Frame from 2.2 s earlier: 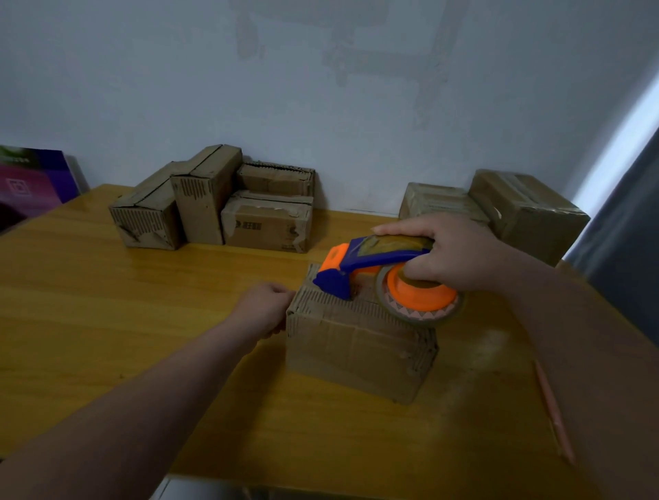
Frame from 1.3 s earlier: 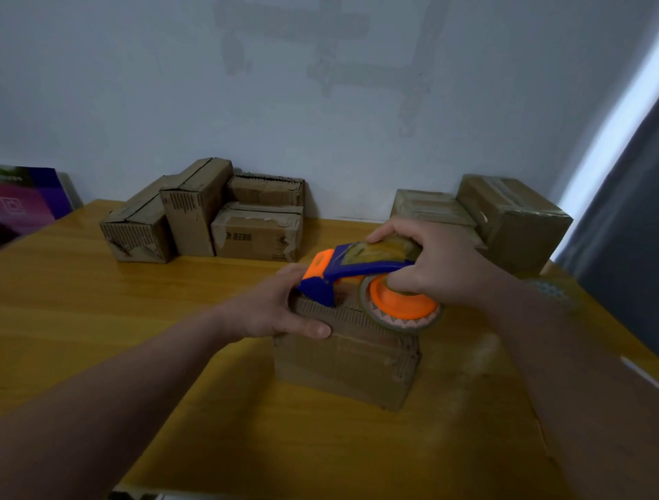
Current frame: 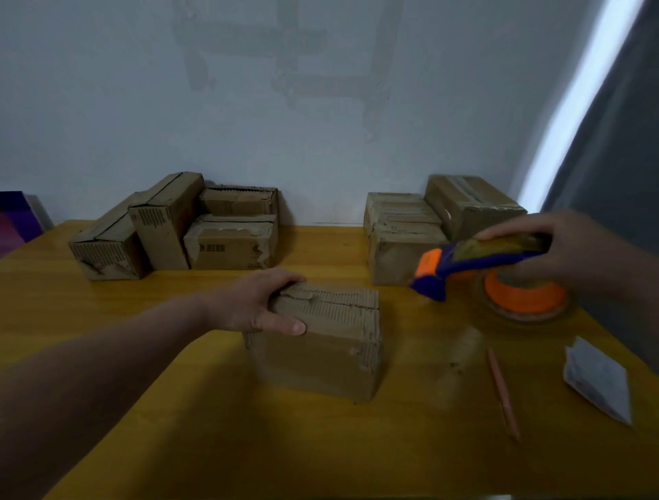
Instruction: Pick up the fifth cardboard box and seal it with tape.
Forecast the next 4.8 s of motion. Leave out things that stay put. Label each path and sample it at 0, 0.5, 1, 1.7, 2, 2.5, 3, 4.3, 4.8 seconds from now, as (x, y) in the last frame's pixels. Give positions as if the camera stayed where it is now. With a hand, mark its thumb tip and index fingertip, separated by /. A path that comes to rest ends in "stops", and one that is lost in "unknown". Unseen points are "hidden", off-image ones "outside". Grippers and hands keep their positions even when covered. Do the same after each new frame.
blue and orange tape dispenser: (494, 272) (401, 231) (380, 210) (345, 271) (335, 273) (335, 276) (334, 278) (406, 294) (402, 302)
left hand: (309, 326)/(309, 279) (320, 257)/(319, 237) (294, 234)/(319, 249) (232, 272)/(233, 286) (227, 282)/(229, 295) (259, 323)/(259, 335) (288, 307)/(277, 272) (309, 337)/(296, 270) (355, 346)/(335, 274)
right hand: (495, 273)/(468, 236) (418, 242)/(410, 190) (401, 227)/(391, 175) (366, 273)/(334, 238) (350, 269)/(314, 244) (347, 272)/(313, 248) (345, 273)/(314, 248) (429, 298)/(392, 260) (428, 316)/(397, 267)

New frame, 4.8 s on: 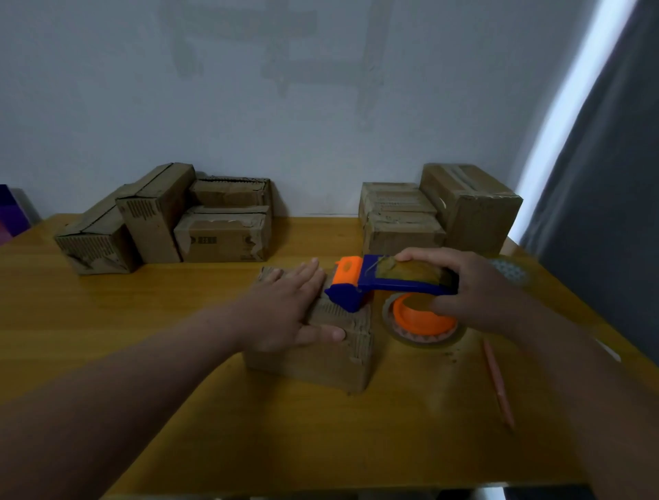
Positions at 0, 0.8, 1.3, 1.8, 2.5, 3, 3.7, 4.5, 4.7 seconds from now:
small brown cardboard box: (311, 332) (276, 324) (254, 317) (255, 317) (251, 315) (281, 307) (288, 304) (285, 300) (285, 300)
blue and orange tape dispenser: (396, 292) (391, 317) (358, 326) (393, 342) (373, 342) (381, 304) (391, 315) (382, 296) (376, 297)
left hand: (347, 337)/(328, 265) (303, 326)/(301, 260) (309, 332)/(317, 267) (310, 333)/(318, 269) (301, 326)/(316, 267) (288, 329)/(326, 279) (307, 341)/(315, 270) (293, 239)/(297, 239) (303, 244)/(315, 276)
right hand: (423, 306)/(390, 256) (411, 333)/(383, 281) (374, 346)/(354, 289) (400, 351)/(367, 302) (365, 329)/(358, 322) (378, 306)/(386, 268) (397, 333)/(402, 301) (381, 330)/(399, 262) (378, 330)/(392, 257)

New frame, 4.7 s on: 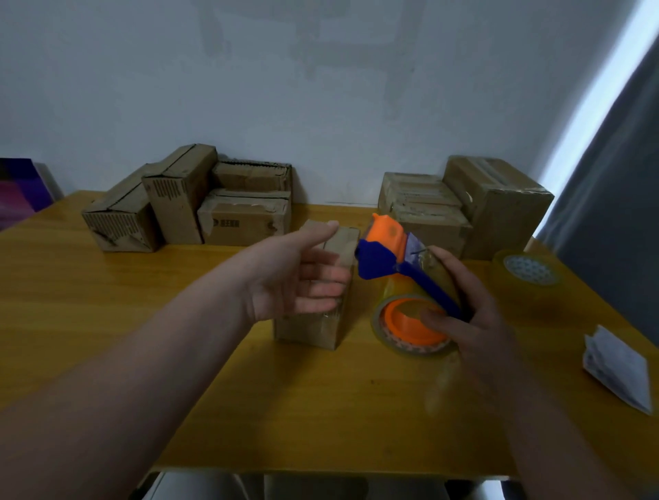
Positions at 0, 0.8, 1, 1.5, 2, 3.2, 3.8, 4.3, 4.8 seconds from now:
blue and orange tape dispenser: (412, 287) (419, 294) (419, 296) (401, 314) (393, 319) (405, 340) (379, 331) (385, 331) (394, 299)
left hand: (342, 230)/(349, 263) (262, 257)/(255, 269) (266, 263)/(260, 276) (270, 273)/(267, 288) (267, 278)/(268, 251) (301, 300)/(322, 258) (301, 299)/(323, 257) (302, 298)/(326, 256) (302, 299)/(318, 264)
right hand: (413, 320)/(430, 248) (433, 319)/(413, 249) (435, 320)/(414, 252) (415, 343)/(403, 277) (408, 349)/(399, 283) (410, 380)/(415, 298) (368, 328)/(360, 273) (373, 317)/(382, 322) (382, 282)/(402, 250)

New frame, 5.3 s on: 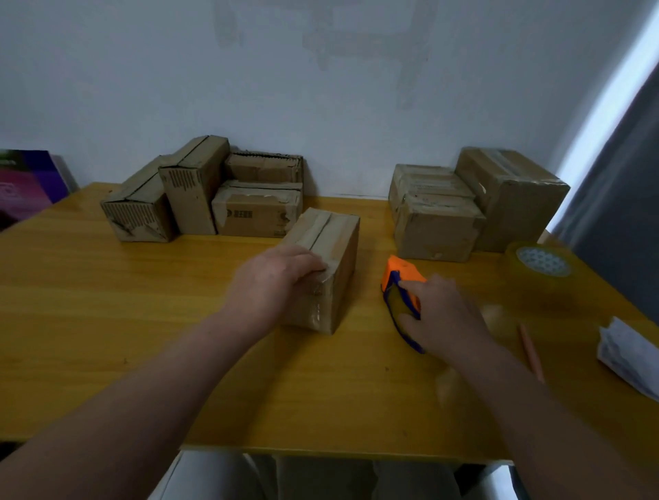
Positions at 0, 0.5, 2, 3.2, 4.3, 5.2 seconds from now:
small brown cardboard box: (317, 268) (319, 291) (340, 308) (334, 310) (332, 307) (328, 310)
blue and orange tape dispenser: (412, 299) (420, 321) stops
left hand: (311, 278)/(327, 261) (336, 207)/(345, 205) (361, 249)/(375, 248) (342, 242)/(362, 222) (335, 255)/(346, 255) (335, 254)/(337, 262)
right hand: (399, 306)/(399, 271) (351, 228)/(330, 220) (397, 219)/(383, 258) (354, 252)/(355, 236) (343, 305)/(346, 220) (363, 323)/(331, 213)

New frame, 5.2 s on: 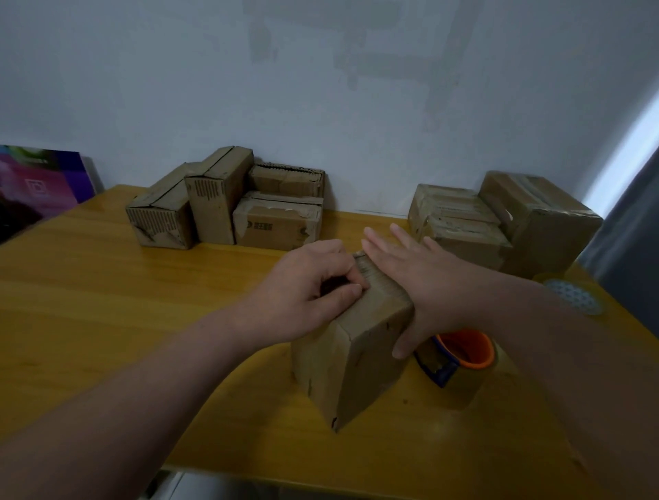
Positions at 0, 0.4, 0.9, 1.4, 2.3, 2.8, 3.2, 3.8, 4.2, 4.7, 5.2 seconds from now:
small brown cardboard box: (350, 338) (351, 341) (358, 353) (365, 365) (305, 392) (290, 336) (299, 332) (338, 326) (345, 302) stops
blue and orange tape dispenser: (453, 353) (453, 353) (453, 353) (453, 353) (440, 345) (393, 333) (385, 336) (417, 293) (408, 268) (408, 267) (415, 310)
left hand: (364, 283)/(363, 289) (363, 283)/(363, 288) (370, 282)/(363, 291) (406, 345)/(372, 290) (264, 366)/(282, 255) (230, 294)/(236, 257) (276, 315)/(263, 255) (314, 296)/(324, 271) (308, 242)/(308, 238) (326, 258)/(332, 260) (309, 265)/(307, 278)
right hand: (386, 354)/(358, 236) (384, 357)/(357, 238) (371, 367)/(360, 250) (398, 347)/(402, 270) (433, 365)/(425, 320) (400, 334)/(385, 296) (396, 334)/(384, 291) (400, 307)/(448, 260) (408, 289)/(434, 232) (422, 302)/(421, 236) (435, 347)/(425, 273)

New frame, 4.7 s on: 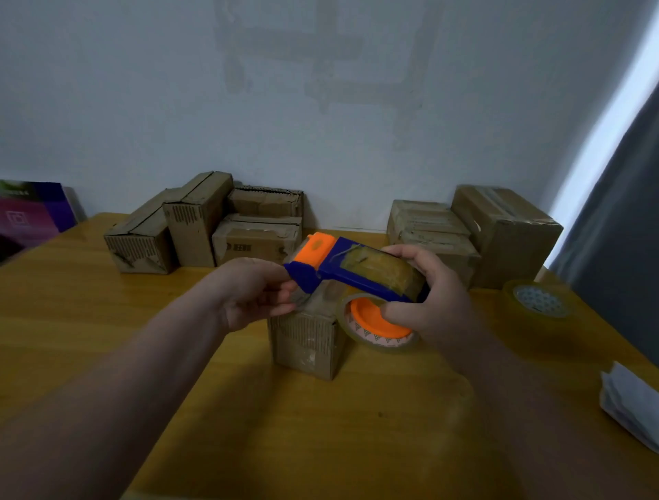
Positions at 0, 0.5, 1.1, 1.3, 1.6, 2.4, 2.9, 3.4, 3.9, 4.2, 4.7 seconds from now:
small brown cardboard box: (309, 325) (309, 325) (309, 325) (309, 325) (309, 325) (310, 314) (318, 310) (327, 312) (329, 313) (325, 313) (321, 314)
blue and orange tape dispenser: (362, 282) (370, 325) (397, 335) (389, 331) (390, 339) (386, 341) (391, 341) (442, 348) (418, 357) stops
left hand: (294, 276)/(300, 279) (278, 284)/(277, 297) (260, 289)/(249, 304) (258, 292)/(248, 306) (265, 305)/(257, 316) (287, 325)/(255, 284) (322, 339)/(335, 277) (323, 334)/(337, 279) (319, 328)/(336, 281) (317, 327)/(335, 279) (313, 324)/(334, 280)
right hand: (380, 315)/(377, 252) (393, 358)/(382, 287) (423, 367)/(400, 291) (411, 361)/(394, 289) (418, 375)/(396, 304) (396, 373)/(397, 310) (412, 371)/(399, 309) (461, 373)/(432, 304) (418, 362)/(394, 311) (405, 342)/(387, 313) (412, 340)/(412, 328)

